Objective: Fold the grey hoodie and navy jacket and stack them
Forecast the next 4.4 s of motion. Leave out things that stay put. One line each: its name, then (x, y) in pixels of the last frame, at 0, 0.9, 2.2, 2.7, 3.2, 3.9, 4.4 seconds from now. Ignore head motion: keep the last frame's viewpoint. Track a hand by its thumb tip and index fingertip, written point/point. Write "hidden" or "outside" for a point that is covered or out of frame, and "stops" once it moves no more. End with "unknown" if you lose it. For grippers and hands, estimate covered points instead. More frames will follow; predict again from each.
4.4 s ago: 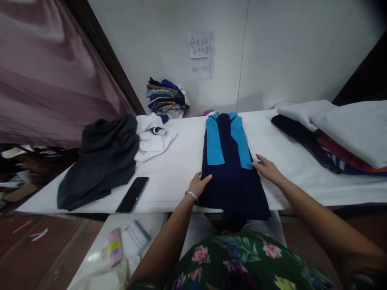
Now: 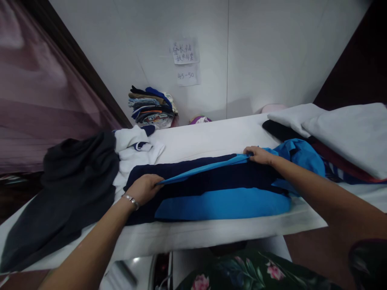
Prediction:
left hand: (163, 184)/(166, 185) (162, 175)/(157, 175) (144, 172)/(143, 170) (143, 164)/(141, 161) (165, 176)/(160, 169) (178, 182)/(174, 173) (178, 206)/(178, 196)

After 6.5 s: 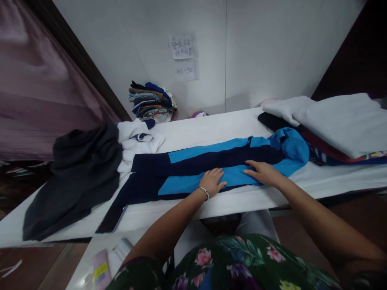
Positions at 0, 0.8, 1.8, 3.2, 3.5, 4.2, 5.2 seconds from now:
navy and bright blue hooded jacket: (212, 164) (212, 164) (211, 166) (206, 165) (202, 166) (195, 169) (199, 168)
left hand: (226, 183)/(225, 173) (213, 184)/(212, 172) (152, 185)/(154, 181) (210, 175)/(204, 164) unknown
right hand: (244, 171)/(244, 162) (253, 169)/(252, 167) (223, 189)/(218, 173) (289, 144)/(304, 134) unknown

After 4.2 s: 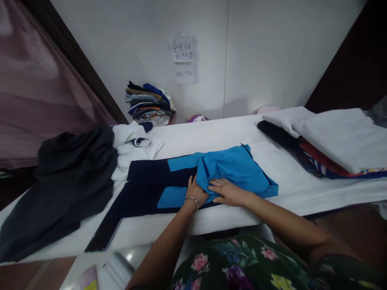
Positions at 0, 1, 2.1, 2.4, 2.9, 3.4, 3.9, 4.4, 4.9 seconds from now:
left hand: (209, 188)/(209, 176) (194, 166)/(190, 160) (218, 175)/(212, 164) (212, 173)/(209, 164) (208, 173)/(204, 167) (201, 164)/(196, 163) (193, 163)/(194, 166) (216, 173)/(210, 163) unknown
right hand: (215, 203)/(206, 189) (235, 186)/(231, 175) (233, 172)/(233, 162) (233, 167)/(232, 158) (221, 163)/(218, 156) (222, 155)/(222, 157) (220, 158)/(222, 158) (219, 160)/(218, 155) (225, 173)/(225, 163)

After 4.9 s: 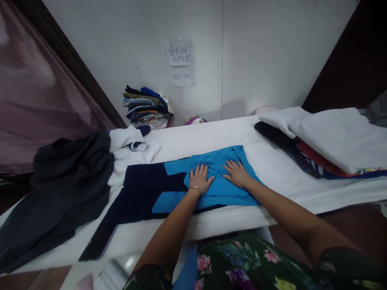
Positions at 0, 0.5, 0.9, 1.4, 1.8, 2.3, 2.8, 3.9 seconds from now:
right hand: (222, 175)/(222, 165) (220, 186)/(219, 173) (222, 186)/(219, 174) (237, 164)/(235, 157) (233, 169)/(234, 160) (228, 158)/(230, 150) (262, 179)/(259, 170) (230, 186)/(227, 175)

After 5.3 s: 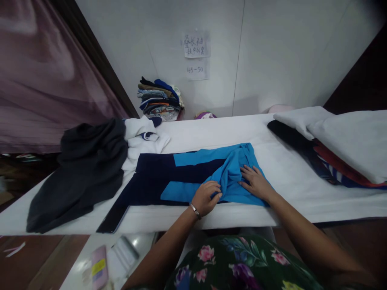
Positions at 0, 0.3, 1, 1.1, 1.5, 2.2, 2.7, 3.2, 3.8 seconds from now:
left hand: (221, 195)/(222, 195) (209, 181)/(210, 175) (203, 165)/(202, 171) (202, 162)/(203, 166) (198, 159)/(206, 159) (202, 157)/(199, 160) (195, 157)/(193, 155) (206, 182)/(206, 184) (207, 184)/(205, 187)
right hand: (239, 183)/(236, 174) (239, 182)/(236, 175) (239, 182)/(237, 176) (239, 182)/(236, 176) (239, 182)/(236, 176) (239, 183)/(236, 174) (239, 182)/(236, 173) (240, 180)/(236, 174) (207, 172)/(205, 161)

